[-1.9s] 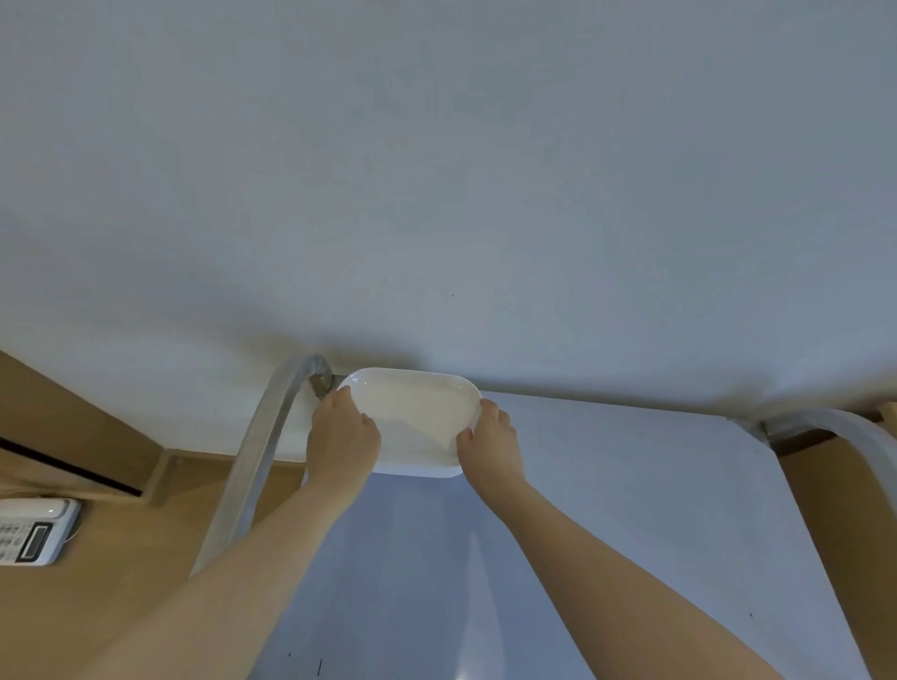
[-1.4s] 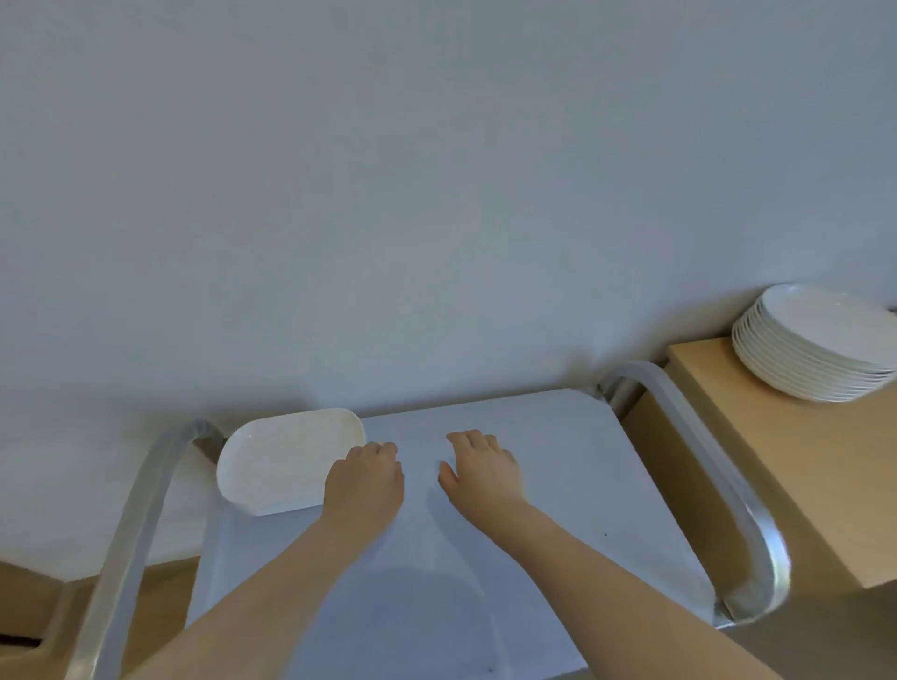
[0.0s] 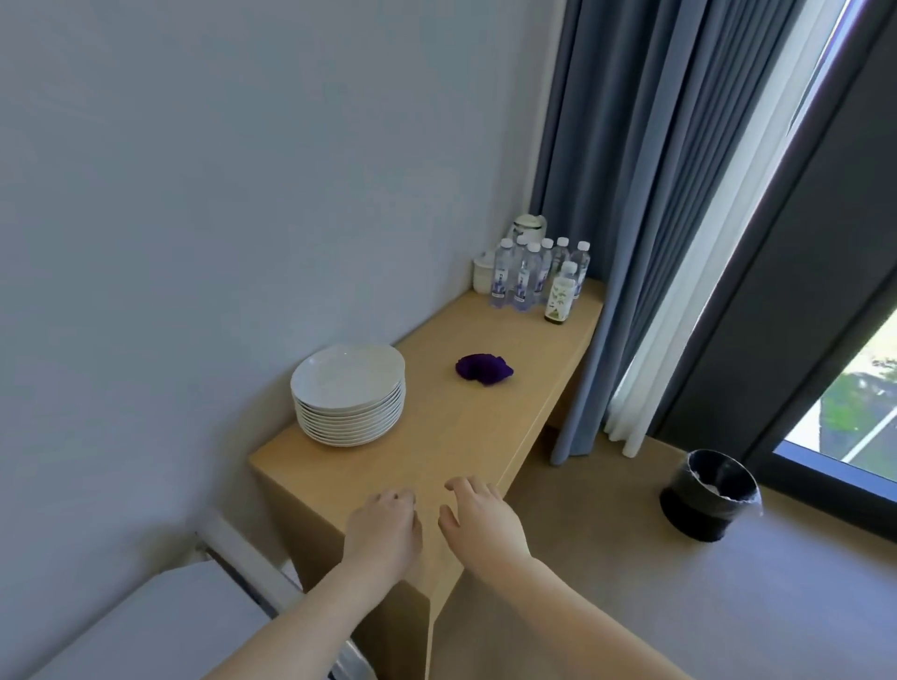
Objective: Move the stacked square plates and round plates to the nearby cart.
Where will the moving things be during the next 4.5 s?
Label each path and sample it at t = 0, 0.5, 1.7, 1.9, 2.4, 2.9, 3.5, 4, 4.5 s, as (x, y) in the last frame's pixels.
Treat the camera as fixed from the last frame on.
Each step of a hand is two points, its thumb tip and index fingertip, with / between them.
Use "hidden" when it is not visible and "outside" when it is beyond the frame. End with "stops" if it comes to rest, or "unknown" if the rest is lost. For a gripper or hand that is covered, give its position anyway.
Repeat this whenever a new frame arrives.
left hand: (418, 502)/(419, 485) (388, 439)/(388, 428) (322, 408)/(318, 422) (319, 405)/(328, 415) (316, 407)/(321, 419) (314, 416)/(319, 404) (320, 418)/(316, 422) stops
right hand: (443, 499)/(446, 474) (419, 432)/(419, 417) (390, 362)/(395, 355) (383, 359)/(388, 357) (374, 360)/(379, 368) (374, 358)/(379, 369) (386, 364)/(383, 365) stops

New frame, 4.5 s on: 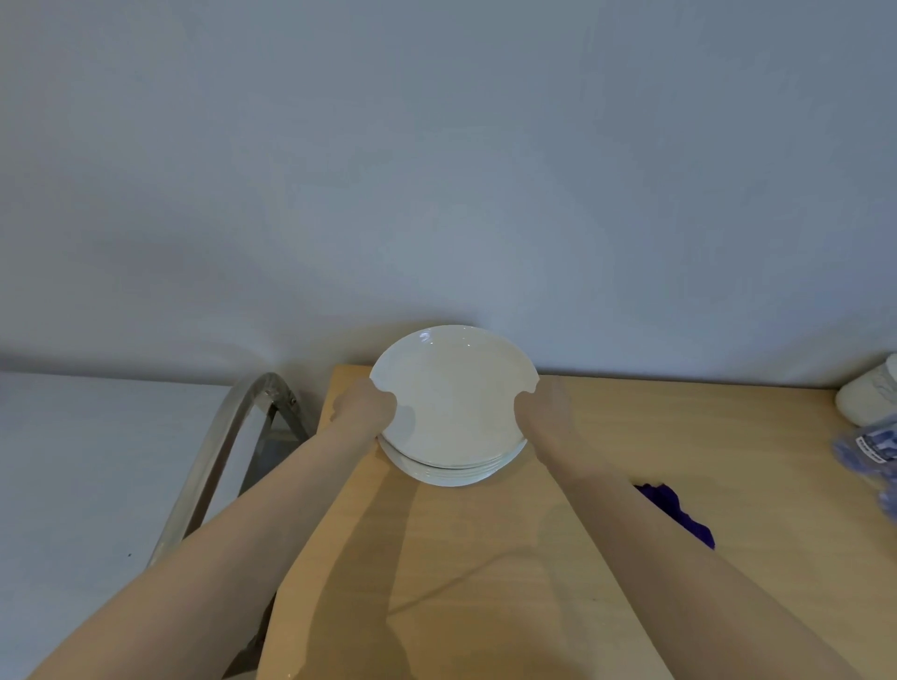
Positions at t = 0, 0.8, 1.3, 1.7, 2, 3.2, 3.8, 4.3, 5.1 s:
stack of white round plates: (454, 397) (454, 412) (429, 443) (347, 471) (189, 529) outside outside (16, 433) (30, 422)
left hand: (378, 401)/(384, 398) (374, 432)/(383, 415) (349, 462)/(331, 443) (290, 492)/(256, 488) (115, 563)/(67, 570) outside outside outside (8, 428)/outside
right hand: (526, 408)/(523, 406) (533, 398)/(538, 393) (497, 426)/(506, 401) (411, 444)/(427, 399) (269, 484)/(278, 432) outside (46, 454)/(70, 421) (73, 429)/(97, 401) (77, 419)/(98, 394)

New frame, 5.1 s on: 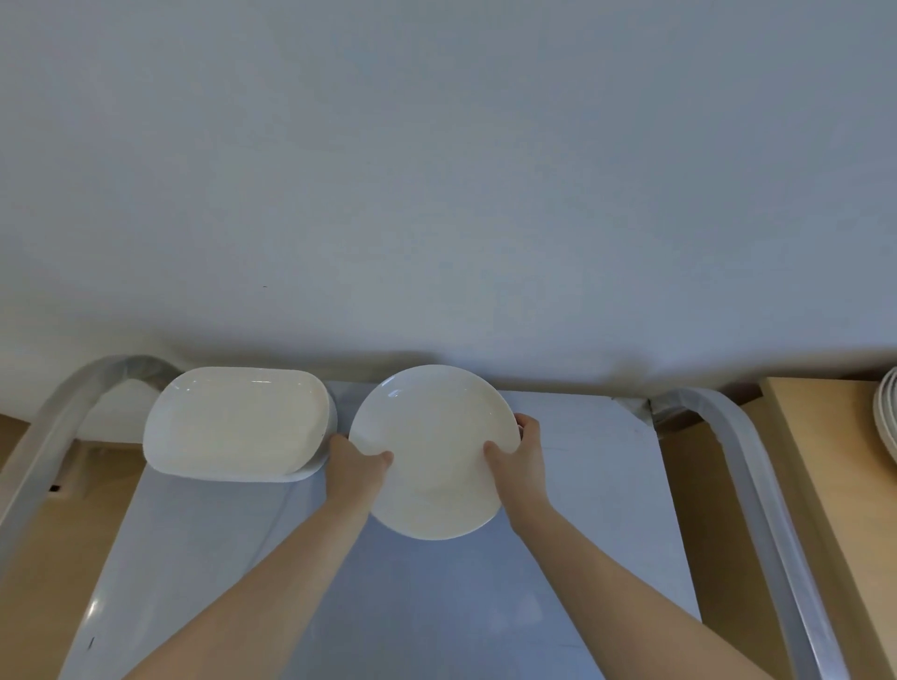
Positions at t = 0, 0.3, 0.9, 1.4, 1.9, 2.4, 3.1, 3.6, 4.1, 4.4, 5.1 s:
stack of white round plates: (435, 451) (432, 452) (434, 450) (426, 435) stops
stack of white round plates: (887, 414) (887, 414) (887, 414) (887, 414) (887, 414) (887, 414) (887, 414) (887, 414) (887, 414) (881, 428) (863, 430)
left hand: (389, 454)/(357, 443) (387, 454)/(359, 443) (368, 457)/(358, 439) (446, 469)/(452, 439) (660, 494)/(662, 465) outside outside outside outside outside/(896, 439) outside
right hand: (492, 447)/(506, 417) (489, 452)/(504, 417) (499, 452)/(506, 430) (537, 465)/(547, 434) (759, 527)/(756, 480) outside outside outside outside outside outside

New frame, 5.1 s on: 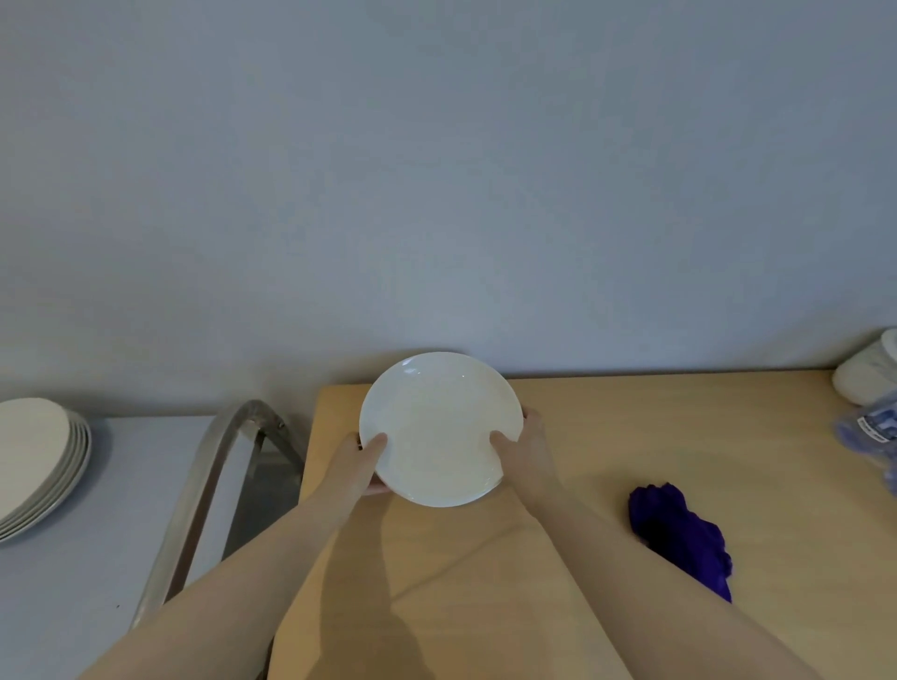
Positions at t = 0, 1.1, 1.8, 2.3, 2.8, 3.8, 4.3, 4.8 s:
stack of white round plates: (440, 428) (424, 440) (305, 455) (43, 563) outside outside outside outside
left hand: (385, 434)/(382, 433) (362, 460)/(363, 454) (223, 496)/(232, 486) outside outside outside outside outside
right hand: (493, 438)/(505, 412) (480, 445)/(487, 418) (374, 452)/(379, 414) (151, 533)/(180, 483) outside outside/(6, 467) outside/(19, 459) outside/(27, 447)

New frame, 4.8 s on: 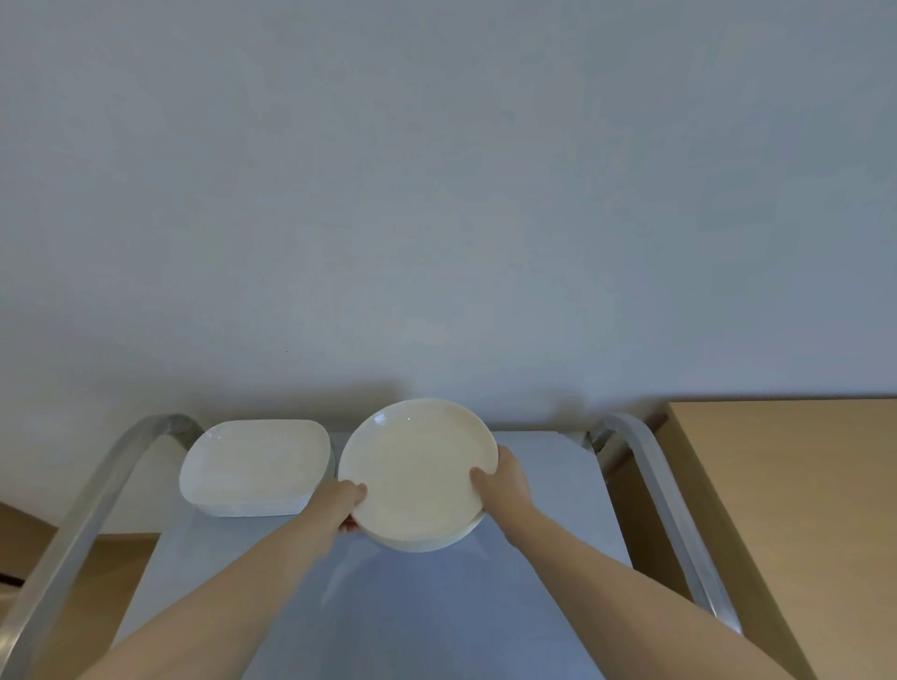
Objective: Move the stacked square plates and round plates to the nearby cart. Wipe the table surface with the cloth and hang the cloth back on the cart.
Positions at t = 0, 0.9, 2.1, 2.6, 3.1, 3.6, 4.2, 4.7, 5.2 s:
left hand: (361, 491)/(361, 489) (351, 491)/(353, 485) (358, 490)/(357, 484) (360, 484)/(345, 488) (413, 494)/(396, 517) (424, 489)/(397, 512) (641, 545)/(638, 519) outside outside
right hand: (478, 473)/(480, 451) (468, 476)/(471, 457) (477, 473)/(478, 452) (468, 471)/(482, 451) (431, 485)/(437, 451) (437, 489)/(446, 456) (666, 537)/(671, 500) outside outside

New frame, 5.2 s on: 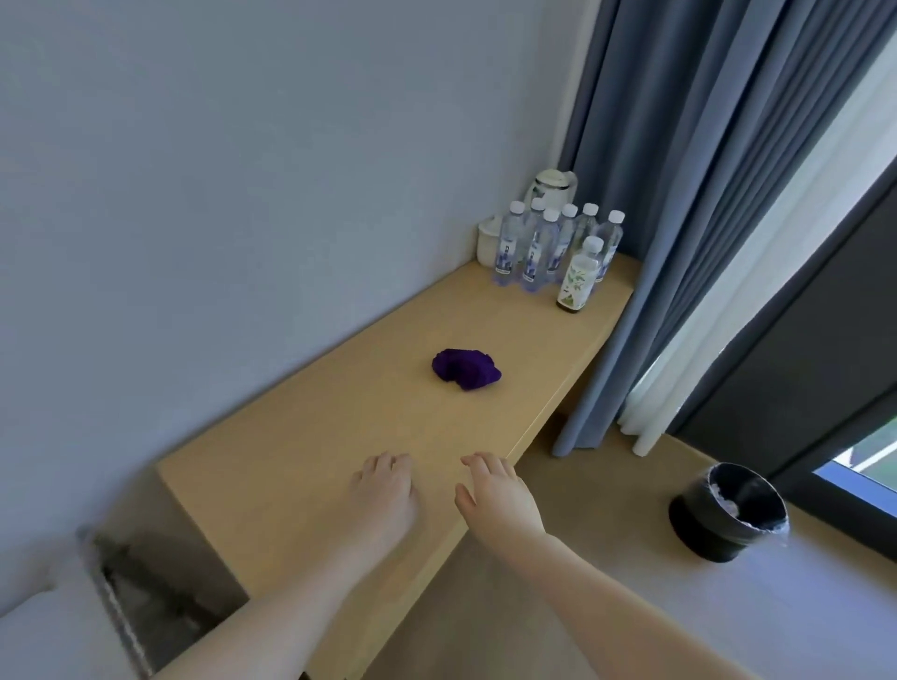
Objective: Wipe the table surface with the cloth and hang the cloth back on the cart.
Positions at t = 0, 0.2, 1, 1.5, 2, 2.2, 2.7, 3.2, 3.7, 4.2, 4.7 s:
purple cloth: (465, 369) (465, 369) (461, 365) (449, 408) (372, 520) (332, 578) (376, 556) (450, 446) (403, 450) (345, 568) (316, 598)
left hand: (409, 475)/(409, 453) (421, 436)/(422, 421) (456, 381)/(456, 348) (441, 420)/(437, 391) (386, 539)/(355, 520) (350, 606)/(316, 592) (396, 603)/(363, 560) (448, 477)/(425, 440) (416, 465)/(396, 457) (359, 585)/(340, 585) (290, 628)/(264, 621)
right hand: (459, 479)/(463, 450) (477, 445)/(482, 422) (467, 374)/(462, 349) (453, 426)/(449, 402) (382, 543)/(359, 503) (345, 599)/(313, 555) (393, 582)/(365, 540) (462, 466)/(456, 418) (425, 451)/(400, 421) (374, 571)/(330, 537) (321, 575)/(306, 543)

